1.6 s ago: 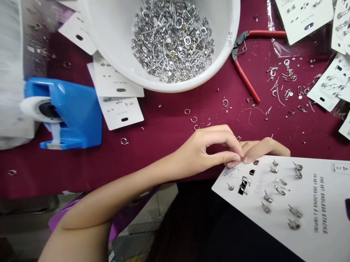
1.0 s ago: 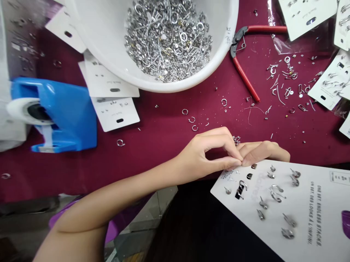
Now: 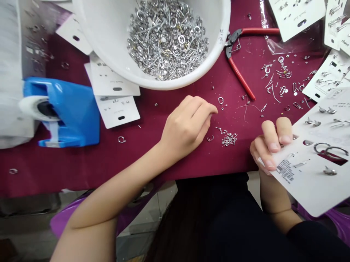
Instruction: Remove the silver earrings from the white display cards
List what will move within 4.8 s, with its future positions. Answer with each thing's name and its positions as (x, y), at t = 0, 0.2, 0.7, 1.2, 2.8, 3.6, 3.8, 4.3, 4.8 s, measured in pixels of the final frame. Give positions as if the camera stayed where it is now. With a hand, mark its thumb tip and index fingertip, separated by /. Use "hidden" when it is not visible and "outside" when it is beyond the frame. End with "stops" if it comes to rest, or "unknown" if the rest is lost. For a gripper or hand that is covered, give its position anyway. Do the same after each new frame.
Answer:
white earring display card: (320, 153) (318, 154) (322, 158) (321, 143) (283, 155) (274, 156) (276, 155) (278, 162) (285, 160)
small silver earring back: hidden hidden hidden hidden (244, 149) (239, 149) (242, 148) (244, 152) (247, 156)
left hand: (207, 113)/(215, 114) (204, 106)/(209, 104) (224, 107)/(224, 107) (236, 124)/(236, 131) (246, 147)/(240, 141) (238, 147)/(240, 153) (239, 147)/(239, 149) (243, 151)/(239, 154) (243, 155)/(240, 157)
right hand: (304, 155)/(290, 148) (305, 155)/(290, 151) (296, 157)/(286, 161) (303, 164)/(274, 157) (267, 158)/(253, 152) (253, 158)/(246, 150) (258, 150)/(247, 149) (263, 154)/(249, 157) (267, 149)/(252, 159)

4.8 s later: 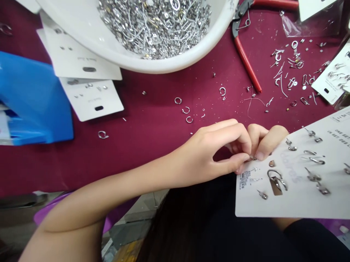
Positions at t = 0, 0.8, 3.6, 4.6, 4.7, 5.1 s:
white earring display card: (304, 169) (299, 161) hidden hidden hidden hidden
white earring display card: hidden hidden hidden (318, 50) (315, 51) (306, 56)
left hand: (248, 157)/(245, 159) (241, 151)/(241, 157) unknown
right hand: (281, 154)/(260, 163) (270, 159)/(252, 158) unknown

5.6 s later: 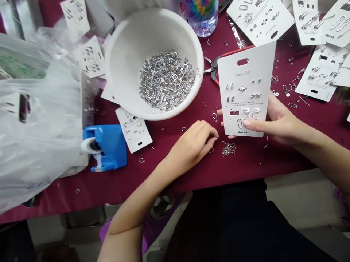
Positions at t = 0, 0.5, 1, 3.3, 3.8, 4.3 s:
white earring display card: (246, 90) (241, 103) (238, 106) (162, 158) (168, 147) (170, 140)
left hand: (214, 136)/(215, 138) (219, 138)/(221, 138) (221, 136)/(220, 136) (188, 150)/(197, 145) (163, 164)/(183, 163) (169, 162)/(188, 163)
right hand: (241, 128)/(232, 83) (233, 139)/(227, 103) (234, 143)/(227, 105) (321, 97)/(310, 94) (313, 102)/(306, 100) (313, 104)/(312, 105)

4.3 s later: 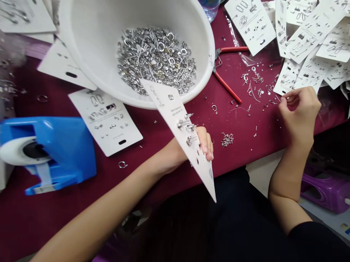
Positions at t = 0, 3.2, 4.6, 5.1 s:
white earring display card: (183, 131) (208, 133) (197, 127) (192, 127)
left hand: (194, 152)/(200, 155) (205, 137)/(201, 141) (207, 146)/(197, 142) (205, 151)/(199, 145)
right hand: (283, 101)/(285, 102) (223, 130)/(222, 130) (226, 123)/(226, 123) (226, 122)/(222, 122)

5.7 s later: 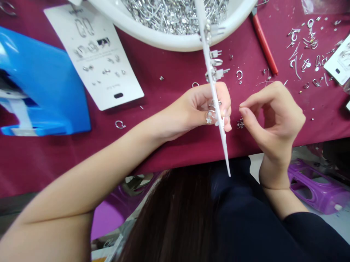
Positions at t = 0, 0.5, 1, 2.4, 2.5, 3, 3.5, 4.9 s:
white earring display card: (212, 76) (221, 80) (214, 82) (205, 58) (203, 57) (193, 55) (194, 47) (202, 46)
left hand: (235, 119)/(214, 116) (233, 119)/(215, 116) (231, 113)/(212, 120) (214, 102)/(221, 118) (215, 101)/(220, 117) (208, 106)/(221, 112) (225, 105)/(212, 110) (221, 99)/(212, 112)
right hand: (242, 106)/(240, 109) (229, 117)/(231, 119) (224, 119)/(222, 120) (309, 94)/(312, 91) (336, 84)/(341, 81) (340, 73)/(337, 73) (303, 77)/(304, 75) (303, 75)/(298, 73)

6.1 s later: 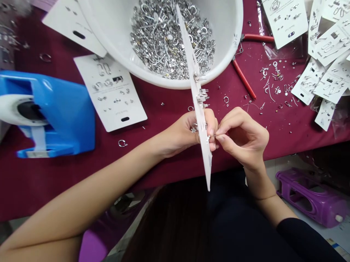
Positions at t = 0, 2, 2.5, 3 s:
white earring display card: (198, 98) (274, 102) (284, 111) (269, 111)
left hand: (211, 136)/(205, 137) outside/(217, 187) unknown
right hand: (214, 136)/(217, 136) (276, 124)/(272, 114) (285, 129)/(280, 116) (273, 128)/(274, 110)

